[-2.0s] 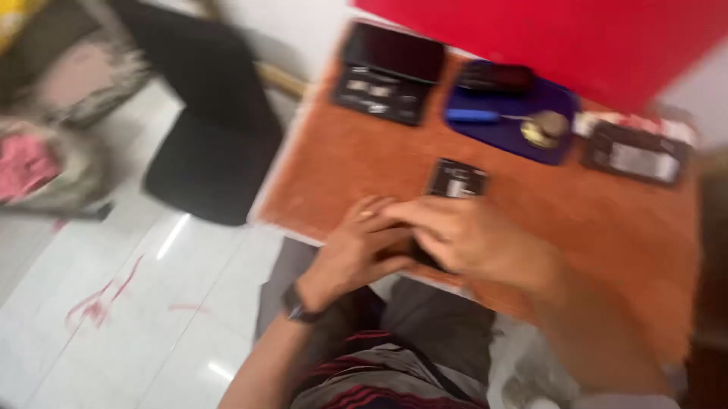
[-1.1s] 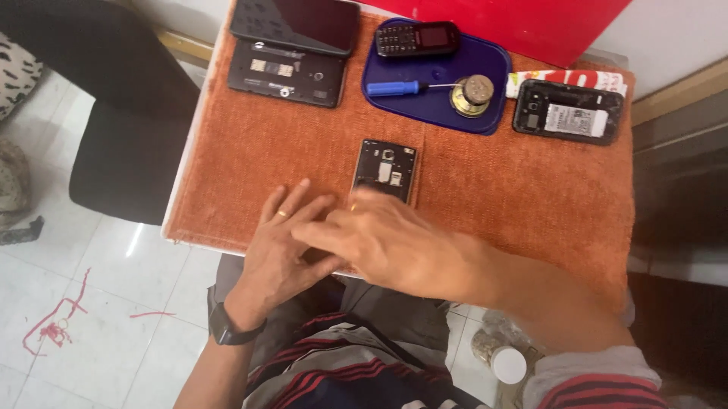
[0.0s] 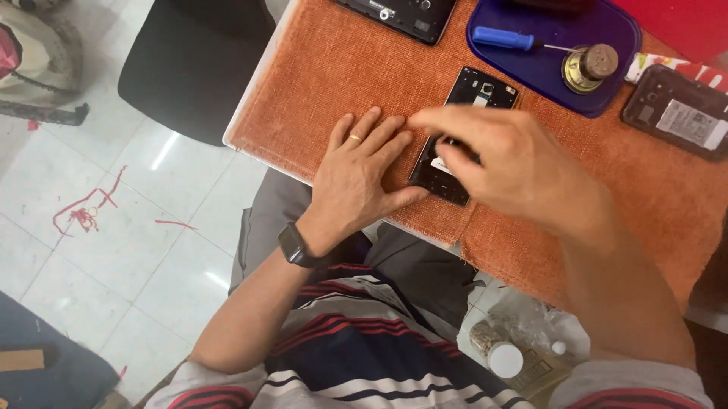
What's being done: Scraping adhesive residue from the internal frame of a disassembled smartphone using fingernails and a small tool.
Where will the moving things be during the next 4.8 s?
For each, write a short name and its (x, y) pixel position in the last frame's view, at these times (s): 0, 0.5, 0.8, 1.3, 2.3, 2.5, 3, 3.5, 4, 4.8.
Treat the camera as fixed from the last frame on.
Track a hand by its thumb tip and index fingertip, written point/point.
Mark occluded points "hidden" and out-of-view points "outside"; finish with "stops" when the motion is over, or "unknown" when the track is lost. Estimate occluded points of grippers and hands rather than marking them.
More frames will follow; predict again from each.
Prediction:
left hand: (429, 196)/(409, 130) (422, 200)/(420, 144) (423, 208)/(417, 139) (412, 191)/(406, 159) (416, 192)/(409, 159) (415, 190)/(408, 156) (428, 206)/(422, 132) (430, 210)/(408, 121) (426, 192)/(405, 142) (417, 197)/(405, 146)
right hand: (442, 145)/(410, 114) (441, 148)/(423, 137) (451, 157)/(424, 143) (448, 148)/(399, 139) (439, 139)/(417, 138) (426, 146)/(404, 135) (434, 154)/(405, 137) (437, 179)/(402, 156) (423, 178)/(393, 144) (437, 158)/(382, 144)

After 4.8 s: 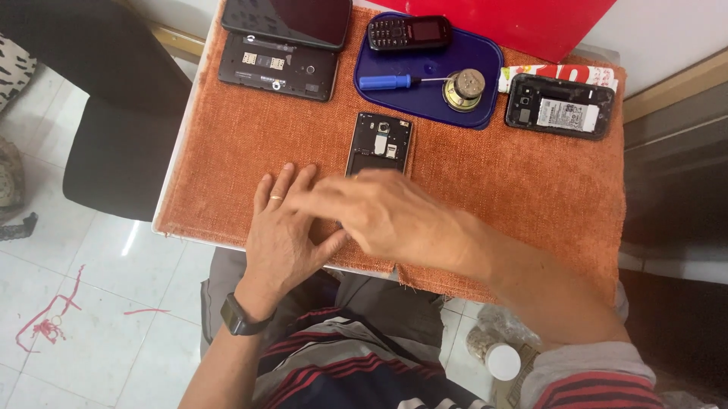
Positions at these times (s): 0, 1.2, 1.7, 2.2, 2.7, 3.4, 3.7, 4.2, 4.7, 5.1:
right hand: (342, 202)/(283, 204) (321, 203)/(283, 197) (331, 202)/(290, 186) (331, 203)/(296, 174) (325, 187)/(321, 180) (344, 199)/(326, 192) (334, 191)/(309, 183) (324, 203)/(319, 198) (334, 208)/(289, 178) (330, 206)/(298, 166)

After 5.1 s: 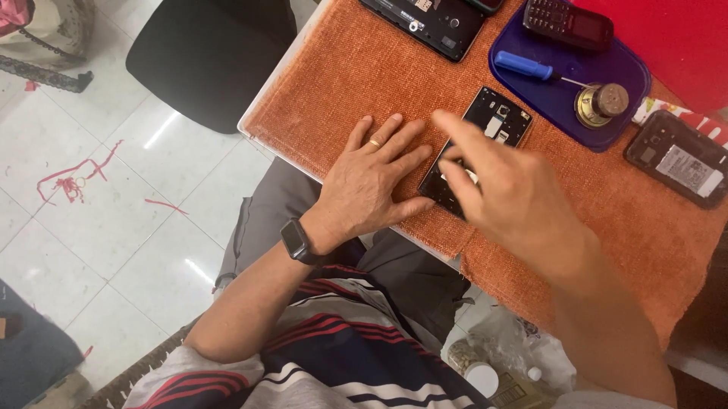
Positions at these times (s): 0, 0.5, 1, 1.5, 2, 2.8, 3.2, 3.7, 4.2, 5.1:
left hand: (435, 207)/(430, 147) (436, 215)/(436, 144) (436, 210)/(435, 133) (423, 203)/(421, 160) (428, 207)/(423, 165) (427, 201)/(421, 175) stops
right hand: (441, 169)/(435, 116) (447, 173)/(422, 136) (459, 168)/(427, 133) (450, 160)/(434, 128) (456, 157)/(426, 135) (446, 145)/(436, 122) (451, 163)/(421, 133) (451, 153)/(440, 125) (438, 151)/(432, 133) (441, 152)/(435, 127)

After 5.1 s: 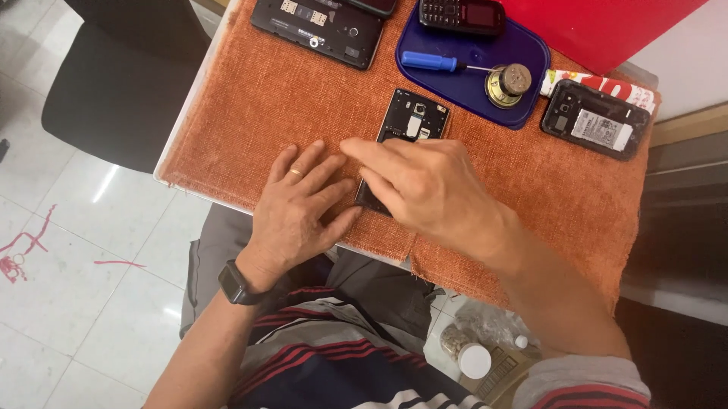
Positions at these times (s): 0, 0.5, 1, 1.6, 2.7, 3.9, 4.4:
left hand: (362, 208)/(352, 185) (375, 222)/(357, 174) (371, 215)/(355, 177) stops
right hand: (358, 164)/(344, 142) (362, 166)/(353, 141) (355, 174)/(333, 158) (354, 169)/(343, 159) (362, 175)/(336, 163) (363, 175)/(342, 157) (373, 177)/(330, 153)

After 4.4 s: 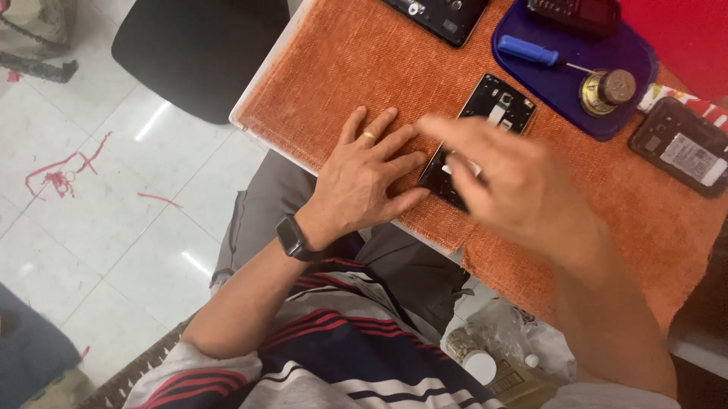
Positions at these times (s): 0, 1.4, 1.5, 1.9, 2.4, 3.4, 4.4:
left hand: (429, 194)/(423, 159) (428, 193)/(423, 158) (429, 192)/(425, 155) (425, 192)/(430, 124) (430, 194)/(424, 157) stops
right hand: (453, 158)/(419, 125) (448, 144)/(443, 122) (454, 160)/(420, 129) (450, 158)/(421, 130) (439, 145)/(441, 119) (451, 158)/(428, 120) (445, 152)/(435, 122)

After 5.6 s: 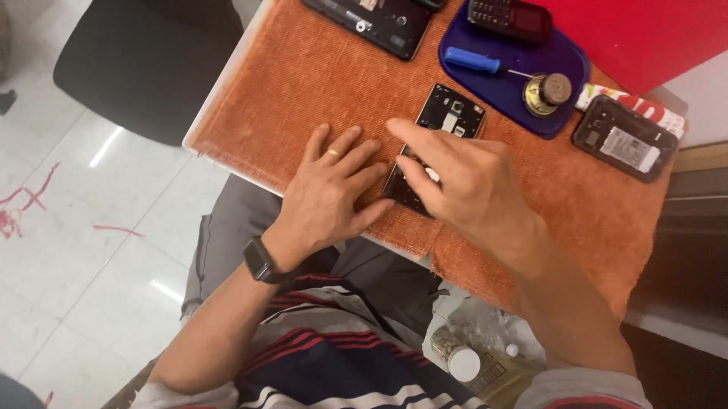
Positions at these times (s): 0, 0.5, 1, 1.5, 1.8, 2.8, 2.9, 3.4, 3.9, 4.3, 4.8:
left hand: (394, 204)/(385, 169) (394, 201)/(386, 168) (393, 200)/(388, 165) (393, 202)/(385, 169) (393, 202)/(385, 169) (404, 213)/(400, 141) (400, 212)/(405, 145) (400, 207)/(394, 146) (396, 203)/(387, 171) stops
right hand: (405, 147)/(396, 123) (397, 158)/(381, 140) (405, 161)/(377, 142) (403, 155)/(392, 126) (397, 155)/(395, 130) (415, 161)/(387, 137) (417, 161)/(395, 136) (412, 161)/(389, 135) (418, 154)/(394, 116) (412, 163)/(388, 123) (402, 152)/(404, 126)

